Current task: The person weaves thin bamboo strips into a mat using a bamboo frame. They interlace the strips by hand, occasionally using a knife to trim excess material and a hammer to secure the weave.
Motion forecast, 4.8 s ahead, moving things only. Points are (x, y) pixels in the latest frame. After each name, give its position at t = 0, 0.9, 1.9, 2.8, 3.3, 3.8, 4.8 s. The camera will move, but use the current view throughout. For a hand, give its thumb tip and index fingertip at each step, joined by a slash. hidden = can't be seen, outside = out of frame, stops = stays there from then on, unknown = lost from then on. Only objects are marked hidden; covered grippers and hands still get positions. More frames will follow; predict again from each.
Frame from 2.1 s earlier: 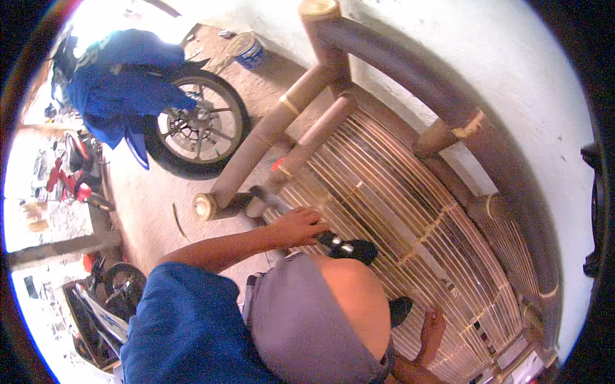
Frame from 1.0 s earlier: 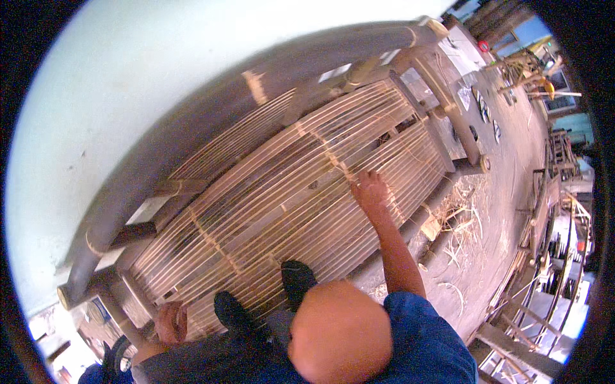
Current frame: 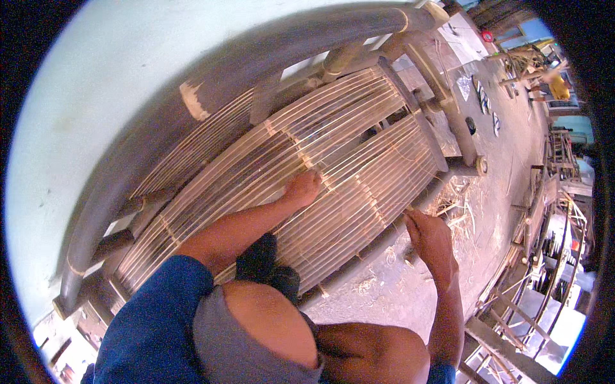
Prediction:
thin bamboo binding strip: (402, 211) (318, 137) (322, 165) (323, 165) (328, 161) (323, 167) (334, 160)
left hand: (321, 176)/(313, 179) (330, 177)/(323, 179) (318, 170)/(315, 182) (319, 178)/(313, 179) (319, 177)/(314, 181) (319, 182)/(319, 170) (317, 187)/(323, 166)
right hand: (407, 221)/(411, 219) (435, 28)/(435, 16) (314, 174)/(319, 184) (335, 170)/(336, 168) (332, 167)/(338, 165) (323, 177)/(320, 181) (341, 163)/(339, 170)

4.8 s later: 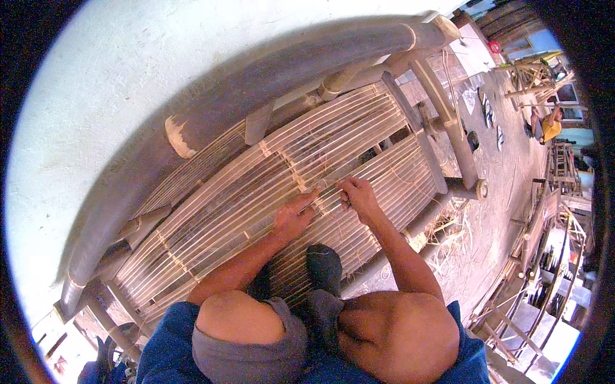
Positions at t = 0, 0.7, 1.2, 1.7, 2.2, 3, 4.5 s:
thin bamboo binding strip: (329, 187) (321, 194) (325, 188) (319, 195) (319, 198) (319, 189) (340, 230)
left hand: (312, 208)/(319, 188) (314, 211)/(314, 205) (316, 203)/(311, 193) (317, 202)/(309, 196) (314, 201)/(311, 200) (315, 202)/(312, 200) (307, 212)/(304, 205)
right hand: (338, 184)/(335, 190) (325, 191)/(326, 190) (460, 159)/(472, 142) (455, 207)/(466, 201) (326, 208)/(332, 195) (330, 160)/(331, 171) (363, 236)/(358, 243)

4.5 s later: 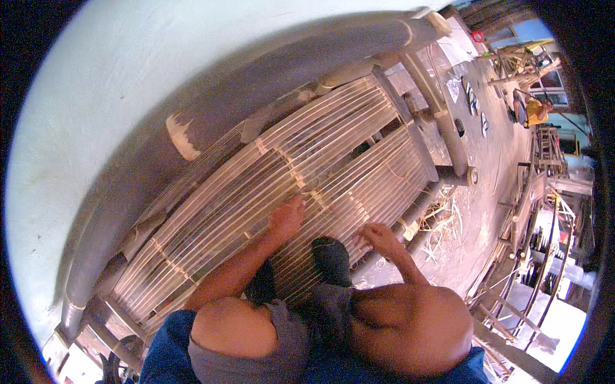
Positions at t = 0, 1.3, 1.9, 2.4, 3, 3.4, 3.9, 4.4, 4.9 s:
thin bamboo binding strip: hidden (357, 155) (358, 147) (364, 145) (371, 143) (374, 150) (367, 147) (368, 150) (381, 136)
left hand: (303, 208)/(299, 200) (357, 142)/(356, 153) (358, 140)/(347, 153) (362, 143)/(353, 154) (369, 147)/(357, 159) (365, 151)/(355, 160) (367, 151)/(359, 150) (368, 153)/(365, 147) (366, 157)/(362, 154)
right hand: (361, 228)/(356, 234) (375, 172)/(371, 171) (356, 143)/(356, 156) (375, 145)/(377, 144) (382, 141)/(384, 139) (386, 148)/(391, 148) (371, 144)/(369, 153) (373, 149)/(370, 155) (404, 124)/(399, 118)

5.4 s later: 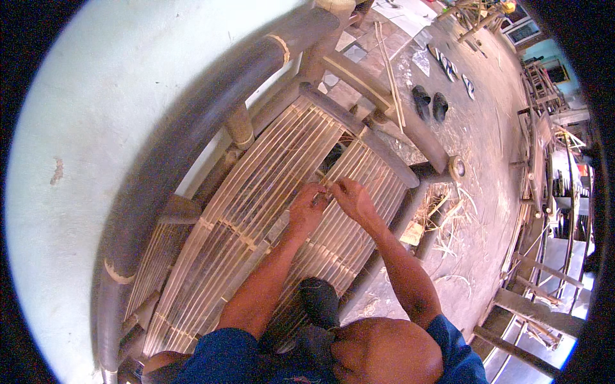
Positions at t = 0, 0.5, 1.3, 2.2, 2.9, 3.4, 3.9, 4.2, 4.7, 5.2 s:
thin bamboo binding strip: (327, 188) (320, 187) (376, 204) (438, 234) (324, 184) (325, 177) (327, 174) (320, 178) hidden hidden
left hand: (325, 198)/(323, 191) (318, 180)/(322, 182) (364, 191)/(373, 174) (426, 273)/(411, 260) (319, 184)/(311, 190) (322, 187)/(319, 190) (324, 188)/(320, 191) (322, 198)/(315, 183) (303, 231)/(299, 213) (256, 271)/(244, 262)
right hand: (330, 185)/(335, 184) (321, 202)/(320, 200) (400, 206)/(387, 222) (457, 208)/(462, 208) (330, 192)/(335, 187) (334, 166)/(330, 172) (336, 144)/(337, 153) (324, 166)/(323, 175) (309, 164)/(311, 162) (321, 169)/(321, 164)

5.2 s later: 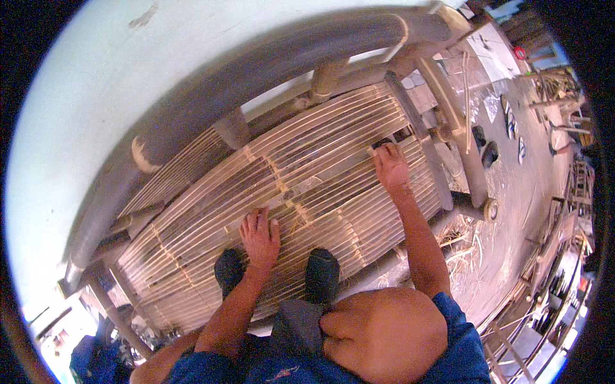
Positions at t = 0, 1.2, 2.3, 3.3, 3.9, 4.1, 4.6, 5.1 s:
left hand: (273, 222)/(266, 208) (266, 222)/(255, 221) (273, 217)/(263, 220) (275, 216)/(266, 221) (306, 215)/(299, 198) (355, 184)/(352, 172) (364, 169)/(354, 171) (355, 175)/(353, 166)
right hand: (375, 154)/(377, 150) (379, 145)/(382, 137) (382, 145)/(384, 141) (383, 145)/(388, 143) stops

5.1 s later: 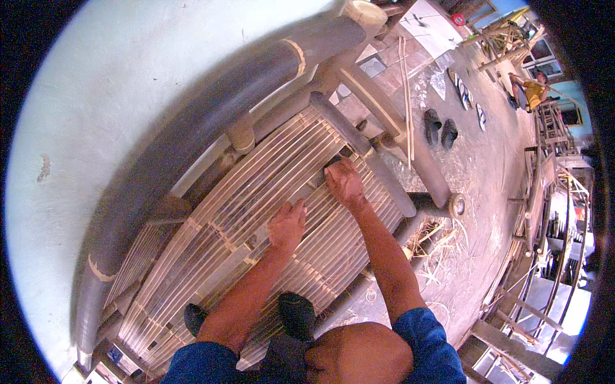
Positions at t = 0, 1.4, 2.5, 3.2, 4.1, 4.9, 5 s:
left hand: (304, 211)/(300, 201) (234, 276)/(231, 266) (238, 270)/(235, 261) (239, 269)/(233, 264) (239, 271)/(232, 270) (241, 268)/(236, 264) (241, 267)/(235, 265)

